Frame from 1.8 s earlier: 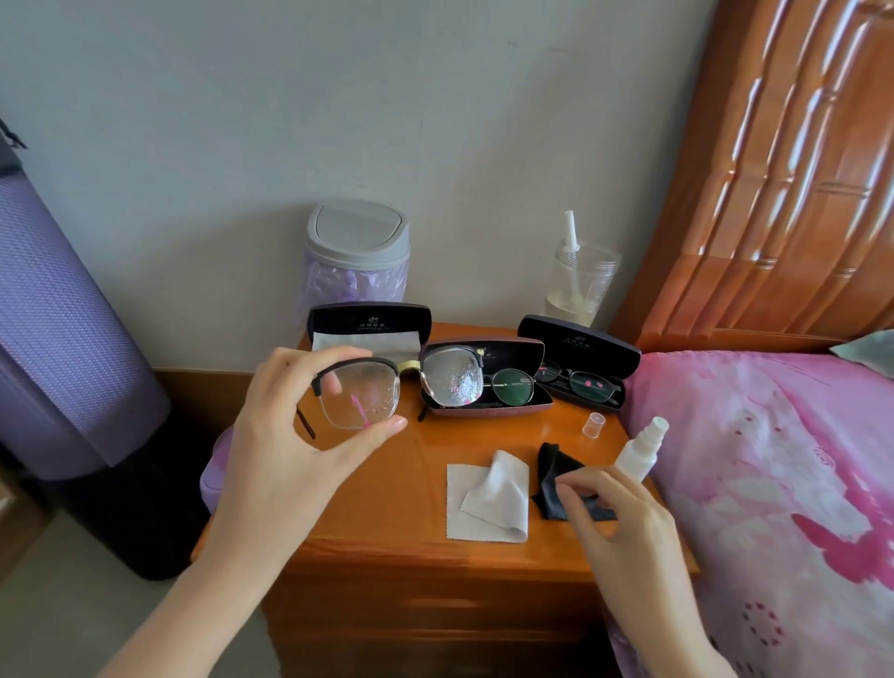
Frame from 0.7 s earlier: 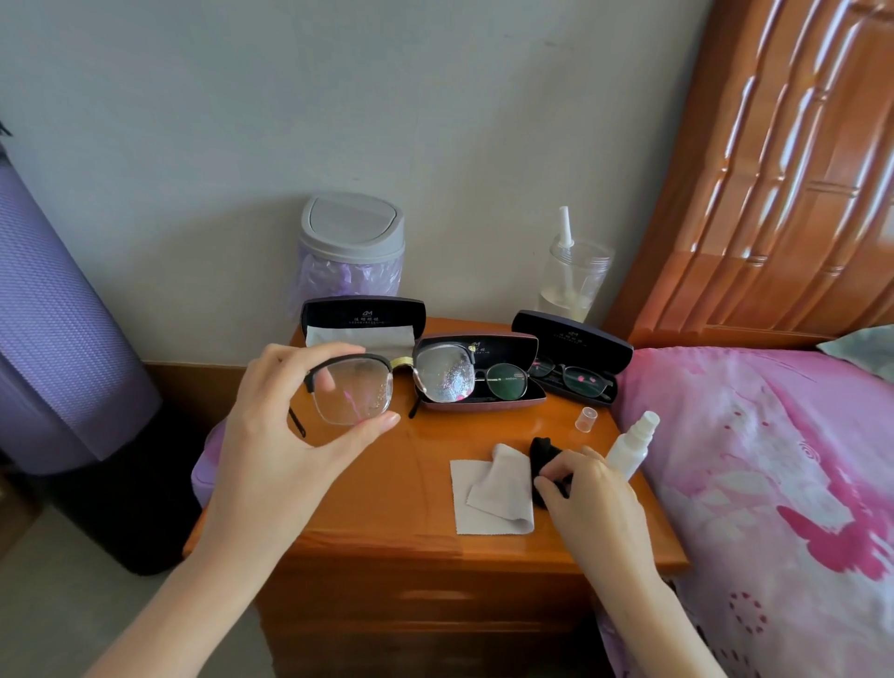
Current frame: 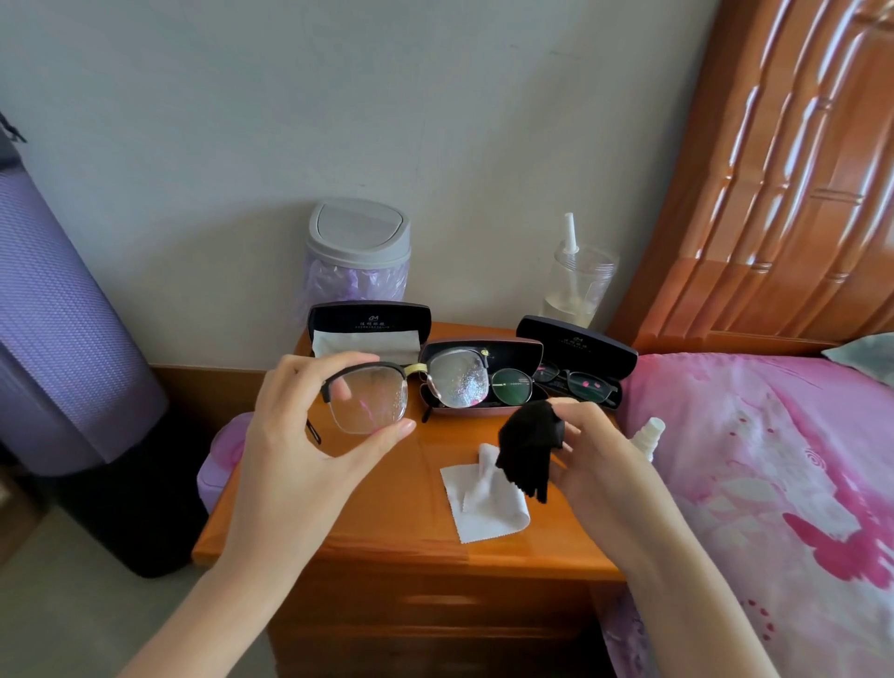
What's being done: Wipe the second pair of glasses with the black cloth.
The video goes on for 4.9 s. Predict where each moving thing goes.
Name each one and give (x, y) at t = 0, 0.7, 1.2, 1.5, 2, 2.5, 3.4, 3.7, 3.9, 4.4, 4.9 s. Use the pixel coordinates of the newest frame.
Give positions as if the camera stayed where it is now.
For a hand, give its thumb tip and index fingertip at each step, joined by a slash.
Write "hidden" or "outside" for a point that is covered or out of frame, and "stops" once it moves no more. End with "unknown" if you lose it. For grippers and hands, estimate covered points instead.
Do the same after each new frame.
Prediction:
black and gold half-rim glasses: (413, 373) (423, 380) (422, 390) (427, 384) (404, 413) (417, 424) (408, 457) (415, 453) (404, 441) (401, 435) (405, 445)
black cleaning cloth: (529, 445) (467, 420) (467, 401) (475, 388) (445, 394) (448, 393) (437, 388) (433, 380) (436, 390) (427, 400) (421, 386)
left hand: (412, 428)/(375, 360) (420, 433)/(379, 368) (461, 473)/(409, 380) (329, 360)/(377, 337) (386, 381)/(404, 382) (404, 413)/(417, 371) (420, 416)/(429, 398) (424, 417)/(425, 389) (406, 403)/(410, 384) (398, 407)/(408, 392) (397, 405)/(407, 385)
right hand: (547, 411)/(529, 405) (486, 386)/(473, 365) (471, 366)/(442, 374) (474, 347)/(450, 359) (438, 361)/(424, 360) (441, 360)/(433, 363) (413, 390)/(414, 378) (430, 334)/(417, 366) (458, 341)/(417, 360) (408, 407)/(403, 374) (396, 350)/(395, 366)

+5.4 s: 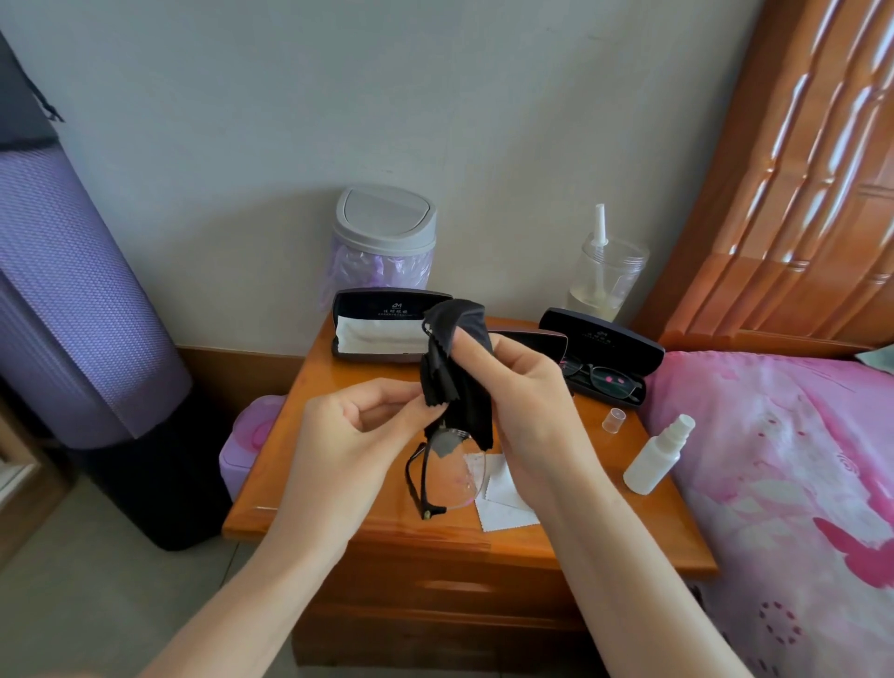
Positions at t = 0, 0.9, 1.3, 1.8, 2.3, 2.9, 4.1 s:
black and gold half-rim glasses: (441, 435) (430, 438) (428, 394) (445, 404) (444, 399) (433, 377) (406, 362)
black cleaning cloth: (458, 372) (457, 365) (441, 400) (478, 366) (475, 371) (511, 368) (427, 447)
left hand: (443, 396)/(449, 383) (434, 393)/(440, 375) (418, 392)/(429, 385) (384, 352)/(402, 341) (438, 386)/(447, 373) (433, 382)/(452, 374) (397, 369)/(430, 366)
right hand: (446, 340)/(431, 352) (481, 336)/(447, 343) (448, 399)/(435, 369) (502, 352)/(479, 339) (498, 362)/(471, 346) (541, 359)/(513, 344) (415, 458)/(412, 434)

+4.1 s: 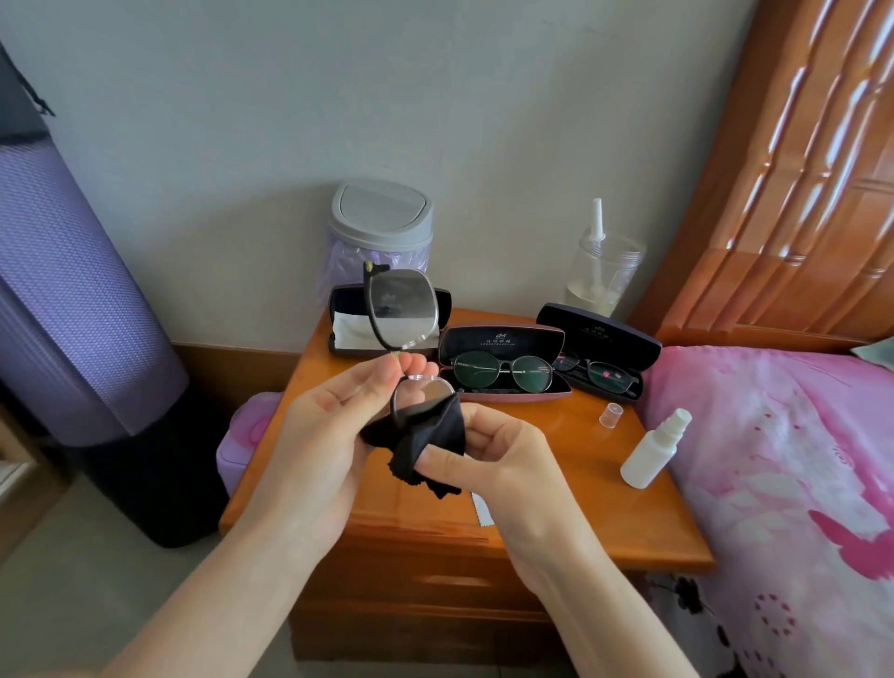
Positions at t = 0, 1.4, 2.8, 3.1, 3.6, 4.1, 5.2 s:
black and gold half-rim glasses: (402, 356) (417, 356) (405, 359) (408, 358) (408, 360) (426, 363) (396, 362)
black cleaning cloth: (423, 442) (429, 435) (449, 453) (443, 468) (449, 452) (467, 454) (584, 455)
left hand: (393, 364)/(426, 361) (399, 369)/(431, 364) (399, 372)/(425, 366) (396, 370)/(425, 368) (397, 376)/(431, 374) (411, 384)/(450, 388) (390, 368)/(407, 366)
right hand: (412, 453)/(408, 428) (420, 403)/(403, 389) (470, 417)/(417, 427) (427, 453)/(414, 440) (413, 433)/(407, 411) (426, 423)/(424, 411) (592, 442)/(590, 400)

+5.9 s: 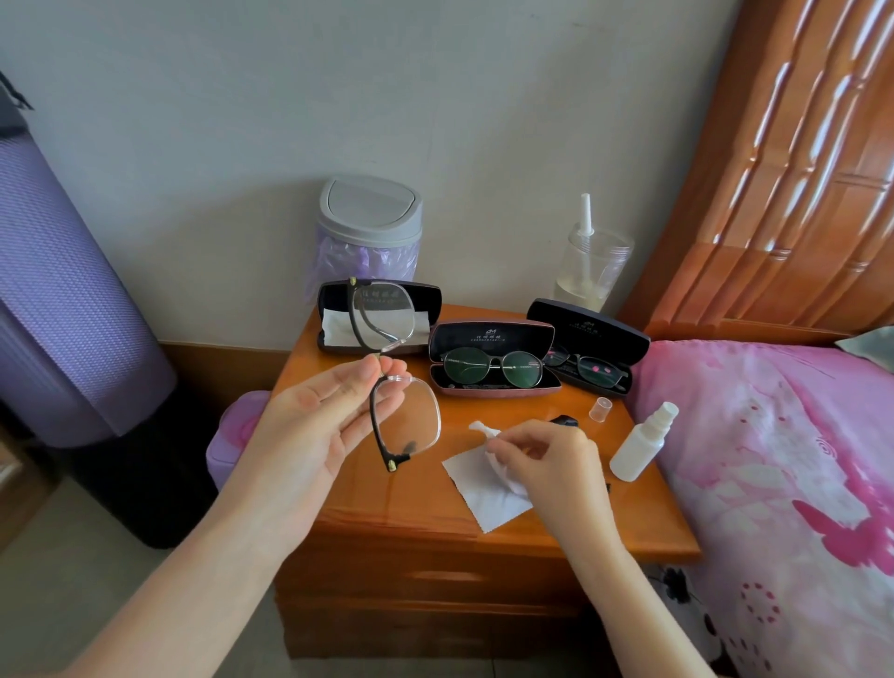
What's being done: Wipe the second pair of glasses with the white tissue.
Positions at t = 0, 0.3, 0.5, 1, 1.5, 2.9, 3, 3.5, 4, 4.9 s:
black and gold half-rim glasses: (386, 359) (398, 366) (396, 366) (394, 365) (384, 355) (403, 364) (401, 364) (391, 358) (400, 361) (405, 362)
white tissue: (489, 478) (459, 420) (450, 397) (469, 414) (391, 395) (410, 434) (411, 440) (406, 441) (414, 424) (412, 431)
left hand: (370, 368)/(393, 363) (381, 374)/(405, 366) (379, 370)/(409, 368) (381, 371)/(411, 362) (373, 365)/(402, 361) (389, 380)/(408, 373) (383, 376)/(412, 380) (375, 362)/(406, 358) (390, 372)/(407, 361) (394, 376)/(421, 376)
right hand: (490, 434)/(488, 443) (483, 390)/(472, 391) (470, 380)/(448, 379) (475, 369)/(459, 362) (417, 421)/(400, 407) (409, 408)/(388, 410) (404, 424)/(389, 424) (386, 429)/(384, 422) (421, 394)/(398, 396) (406, 396)/(395, 396)

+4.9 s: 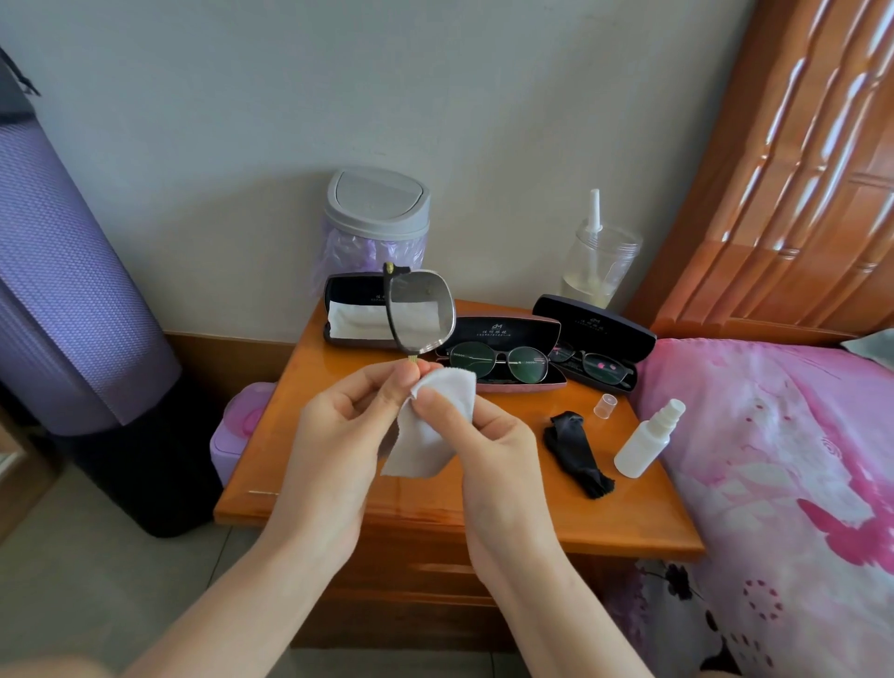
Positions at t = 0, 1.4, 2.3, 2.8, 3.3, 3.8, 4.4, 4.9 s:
white tissue: (430, 421) (430, 434) (452, 419) (450, 466) (432, 421) (434, 456) (429, 433) (437, 434)
left hand: (406, 368)/(432, 369) (396, 362)/(419, 357) (400, 362)/(425, 363) (395, 361)/(420, 361) (400, 370)/(417, 363) (389, 364)/(412, 355) (392, 365)/(415, 360) (410, 374)/(432, 368)
right hand: (417, 388)/(405, 389) (399, 417)/(401, 412) (447, 395)/(424, 396) (428, 443)/(411, 446) (419, 399)/(400, 395) (408, 449)/(405, 441) (392, 416)/(396, 425) (414, 417)/(405, 412)

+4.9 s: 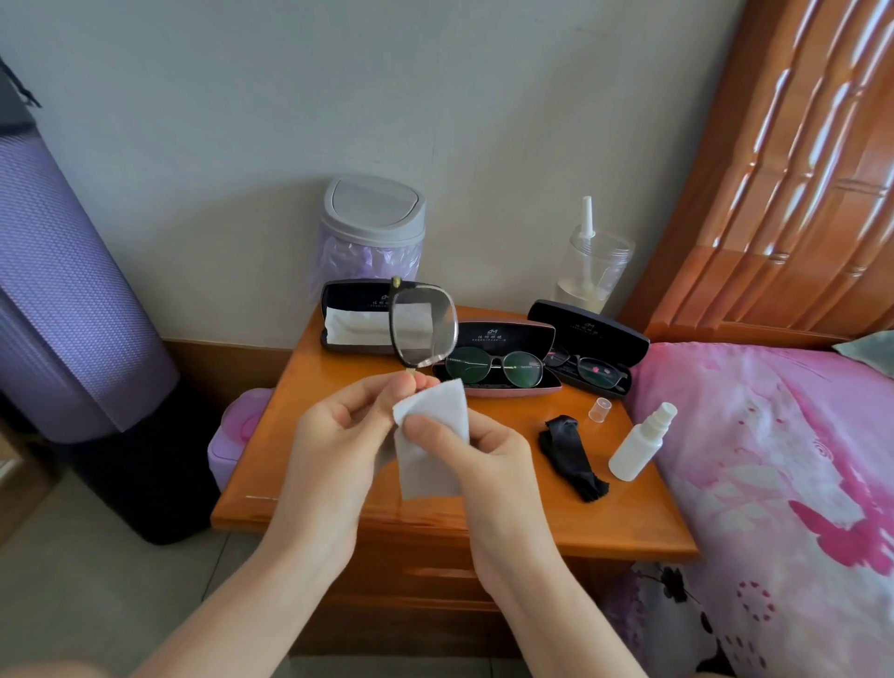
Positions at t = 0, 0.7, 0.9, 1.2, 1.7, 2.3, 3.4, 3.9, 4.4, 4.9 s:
black and gold half-rim glasses: (418, 368) (412, 368) (399, 364) (413, 368) (407, 366) (412, 369) (404, 366) (409, 366) (412, 366) (415, 372)
white tissue: (430, 438) (459, 440) (456, 460) (429, 465) (420, 449) (427, 444) (438, 473) (426, 437) (429, 457) (451, 439)
right hand: (407, 421)/(399, 416) (452, 415)/(429, 418) (445, 440)/(420, 444) (403, 437)/(398, 434) (396, 430)/(389, 432) (405, 427)/(394, 423) (411, 450)/(399, 452) (400, 414)/(392, 414) (401, 440)/(393, 435) (450, 413)/(421, 421)

